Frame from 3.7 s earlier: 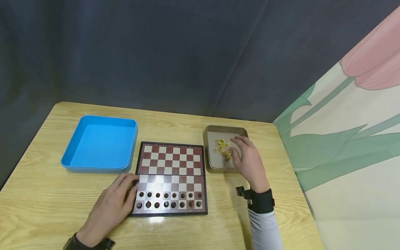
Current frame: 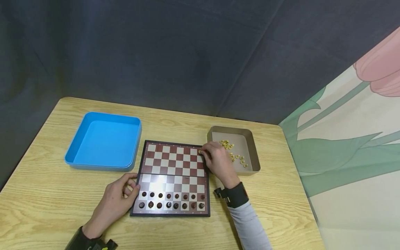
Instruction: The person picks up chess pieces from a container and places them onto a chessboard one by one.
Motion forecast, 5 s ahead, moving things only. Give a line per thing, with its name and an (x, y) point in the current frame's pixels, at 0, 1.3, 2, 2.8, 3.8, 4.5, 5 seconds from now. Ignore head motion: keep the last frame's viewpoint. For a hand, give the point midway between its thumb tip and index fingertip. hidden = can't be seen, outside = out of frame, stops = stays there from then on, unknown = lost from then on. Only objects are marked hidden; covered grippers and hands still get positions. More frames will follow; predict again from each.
gold chess pawn: hidden hidden hidden (237, 156) (233, 150) (203, 152) (201, 155)
right hand: (206, 152) (231, 144) (240, 154) (242, 157) (237, 150) (210, 152) (207, 155)

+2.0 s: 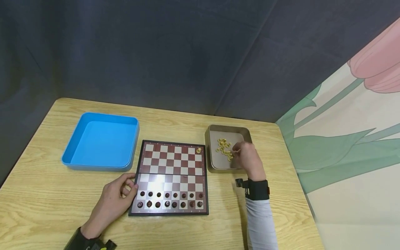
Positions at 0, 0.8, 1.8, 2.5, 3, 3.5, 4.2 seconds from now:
gold chess pawn: hidden (235, 154) (231, 149) (201, 151) (199, 154) stops
right hand: (238, 153) (239, 156) (235, 149) (208, 151) (205, 154) (203, 156) (202, 157)

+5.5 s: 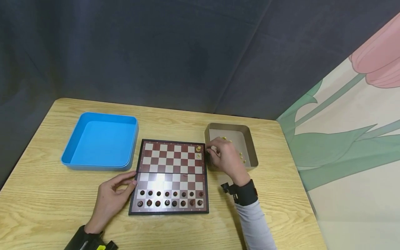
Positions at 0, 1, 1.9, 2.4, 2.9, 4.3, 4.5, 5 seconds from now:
right hand: (211, 148) (233, 141) (235, 142) (237, 142) (236, 147) (231, 151) stops

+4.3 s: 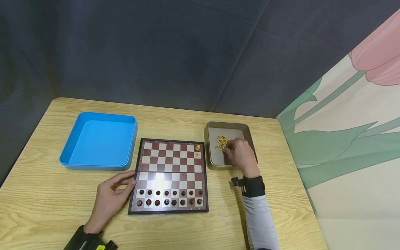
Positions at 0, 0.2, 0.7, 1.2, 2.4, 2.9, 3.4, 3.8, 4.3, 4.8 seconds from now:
gold chess knight: (224, 150) (224, 150) (225, 150) (225, 149) (218, 139) (206, 139) (197, 143) (192, 146) stops
right hand: (230, 150) (230, 150) (231, 150) (231, 150) (222, 139) (210, 138) (202, 141) (197, 144) stops

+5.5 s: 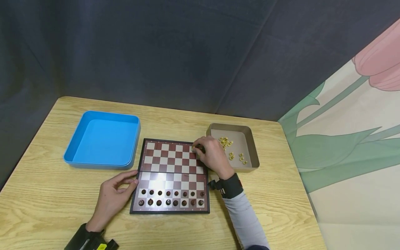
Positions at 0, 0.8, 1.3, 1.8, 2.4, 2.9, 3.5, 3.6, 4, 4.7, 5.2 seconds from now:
gold chess pawn: hidden hidden hidden hidden hidden hidden (224, 151) (224, 151) (224, 151) (225, 147) (217, 146)
right hand: (198, 148) (198, 148) (198, 148) (204, 144) (227, 141) (230, 148) (229, 151) (228, 151) (228, 152) (230, 149) (221, 145)

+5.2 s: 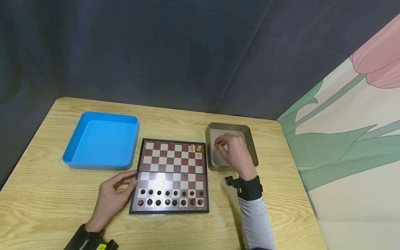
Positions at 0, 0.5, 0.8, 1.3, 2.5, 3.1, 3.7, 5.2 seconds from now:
gold chess pawn: (216, 145) (204, 147) (198, 149) (193, 152) stops
right hand: (221, 145) (210, 147) (203, 149) (198, 153) (196, 154) (196, 155) (199, 151) (232, 137)

